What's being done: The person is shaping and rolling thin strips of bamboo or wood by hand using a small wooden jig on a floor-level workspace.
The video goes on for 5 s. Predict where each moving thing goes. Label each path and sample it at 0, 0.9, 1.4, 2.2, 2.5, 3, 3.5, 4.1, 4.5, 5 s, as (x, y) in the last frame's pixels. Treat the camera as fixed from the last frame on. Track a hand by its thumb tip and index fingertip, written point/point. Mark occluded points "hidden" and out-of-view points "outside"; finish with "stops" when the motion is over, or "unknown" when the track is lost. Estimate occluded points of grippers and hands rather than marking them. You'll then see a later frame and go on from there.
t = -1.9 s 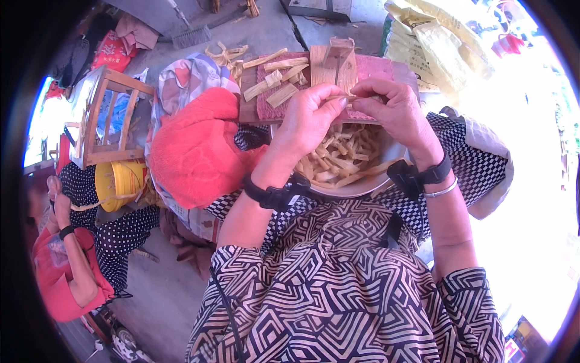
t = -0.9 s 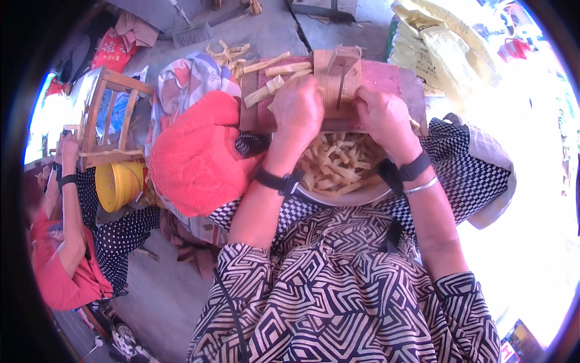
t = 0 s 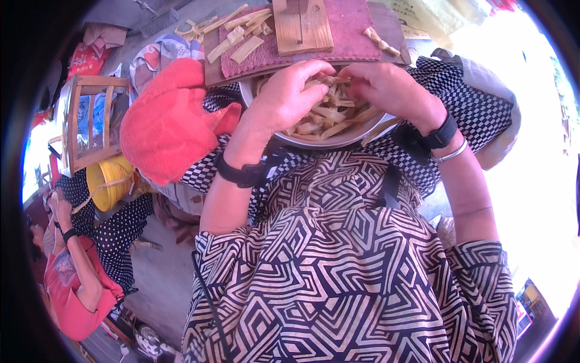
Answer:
long pale yellow strip: (333, 82) (338, 108) (380, 122) (360, 81) (353, 77) (344, 69) (365, 89) (328, 70) (310, 26) (292, 37)
knotted pale strip piece: (382, 42) (382, 42) (382, 42) (382, 42) (382, 42) (382, 42) (382, 42) (382, 42) (362, 50) (347, 57)
left hand: (326, 85)/(329, 72) (289, 111)/(289, 102) (374, 74)/(376, 89) (340, 87)/(345, 76) (355, 88)/(355, 67) (332, 69)/(337, 78) (337, 98)/(345, 103) (316, 74)/(313, 73) (289, 29)/(291, 30) (286, 44)/(290, 39)
right hand: (354, 91)/(353, 86) (394, 118)/(396, 118) (370, 112)/(358, 122) (350, 77)/(348, 91) (350, 75)/(337, 81) (349, 72)/(345, 65) (398, 62)/(386, 51) (341, 68)/(337, 68) (336, 20)/(335, 18) (365, 33)/(368, 22)

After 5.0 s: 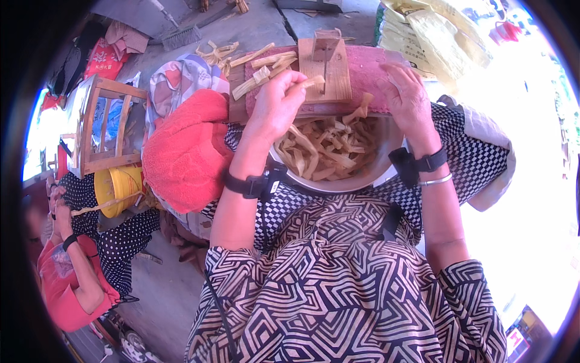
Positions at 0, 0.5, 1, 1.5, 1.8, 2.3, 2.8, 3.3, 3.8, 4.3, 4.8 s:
long pale yellow strip: (310, 83) (357, 128) (424, 125) (364, 120) (364, 112) (357, 160) (351, 129) (352, 127) (350, 127) (345, 132) (317, 82)
left hand: (305, 89)/(308, 83) (358, 112)/(354, 121) (412, 145)/(411, 114) (345, 122)/(355, 108) (361, 122)/(356, 107) (350, 164)/(356, 168) (341, 137)/(346, 130) (338, 136)/(341, 130) (329, 128)/(329, 123) (329, 129)/(331, 132) (302, 76)/(303, 76)
right hand: (376, 84)/(379, 73) (360, 117)/(361, 119) (403, 113)/(403, 83) (356, 119)/(347, 125) (359, 120)/(354, 116) (393, 94)/(393, 93) (356, 137)/(368, 132) (374, 121)/(380, 124) (368, 137)/(371, 132) (364, 134)/(361, 132) (342, 85)/(347, 81)

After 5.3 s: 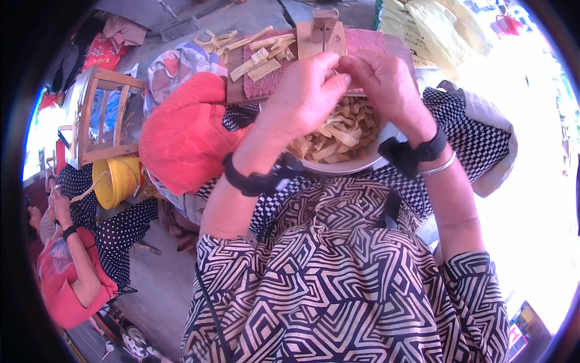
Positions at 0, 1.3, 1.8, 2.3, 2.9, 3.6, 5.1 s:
long pale yellow strip: (341, 73) (372, 118) (369, 126) (368, 104) (351, 114) (322, 59) (366, 90)
left hand: (342, 80)/(342, 80) (380, 141)/(383, 148) (354, 128)/(360, 122) (365, 112)/(362, 114) (341, 117)/(334, 116) (304, 56)/(303, 59) (360, 107)/(366, 104)
right hand: (350, 64)/(346, 62) (381, 121)/(378, 113) (367, 123)/(363, 129) (363, 118)/(360, 111) (360, 119)/(353, 106) (346, 60)/(346, 58) (368, 90)/(366, 81)

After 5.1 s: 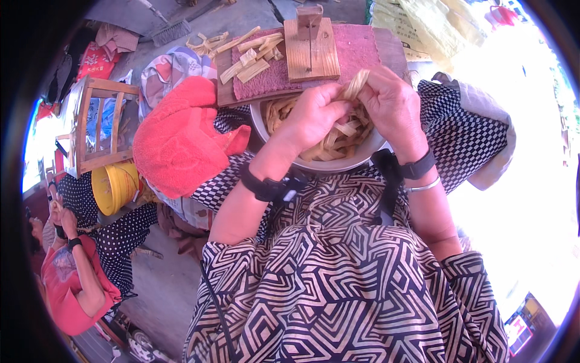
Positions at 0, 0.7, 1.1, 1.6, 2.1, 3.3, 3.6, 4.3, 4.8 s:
long pale yellow strip: (356, 85) (355, 87) (342, 101) (342, 100) (320, 59) (312, 54) (308, 56) (342, 144) (383, 76)
left hand: (350, 103)/(357, 100) (351, 95)/(351, 102) (328, 110)/(329, 100) (330, 106)/(320, 112) (301, 61)/(307, 60) (296, 54)/(296, 54) (299, 51)/(293, 52) (350, 136)/(350, 128) (378, 114)/(387, 106)
right hand: (358, 85)/(356, 76) (361, 89)/(362, 81) (357, 99)/(351, 82) (347, 111)/(337, 96) (348, 56)/(344, 52) (334, 62)/(333, 55) (335, 64)/(332, 61) (346, 125)/(356, 131) (385, 75)/(378, 63)

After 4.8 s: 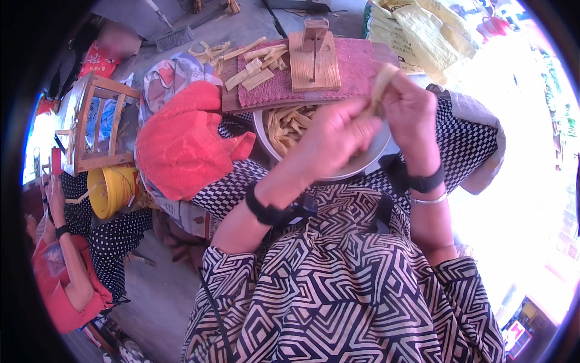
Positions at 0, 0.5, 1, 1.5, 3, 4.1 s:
long pale yellow strip: (381, 86) (356, 107) (364, 92) (340, 113) (341, 93) (352, 108)
left hand: (376, 121)/(384, 114) (344, 116)/(348, 103) (358, 98)/(349, 95) (325, 125)/(322, 123) (334, 94)/(338, 98) (341, 112)/(348, 100)
right hand: (382, 85)/(376, 74) (350, 108)/(345, 113) (360, 102)/(358, 93) (363, 115)/(359, 84) (352, 73)/(353, 80) (350, 100)/(334, 107)

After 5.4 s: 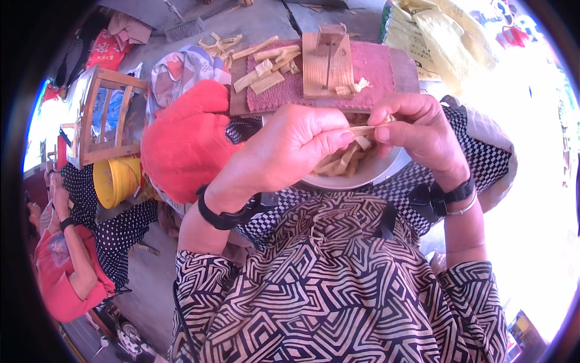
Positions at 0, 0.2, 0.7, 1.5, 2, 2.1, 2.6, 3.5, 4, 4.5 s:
long pale yellow strip: (362, 130) (348, 88) (305, 135) (325, 74) (341, 120) (338, 122) (444, 244) (368, 103) (343, 113) (361, 107)
left hand: (346, 127)/(337, 135) (334, 98)/(332, 110) (338, 209)/(346, 190) (313, 73)/(309, 80) (343, 93)/(335, 105) (343, 98)/(332, 110) (406, 199)/(439, 178) (360, 107)/(353, 103) (325, 127)/(323, 121) (334, 111)/(336, 107)
right hand: (376, 121)/(368, 112) (379, 85)/(365, 72) (442, 209)/(428, 203) (347, 72)/(345, 67) (350, 84)/(349, 89) (340, 118)/(344, 128) (403, 149)/(425, 124) (360, 113)/(358, 103) (366, 119)/(362, 103) (360, 116)/(355, 96)

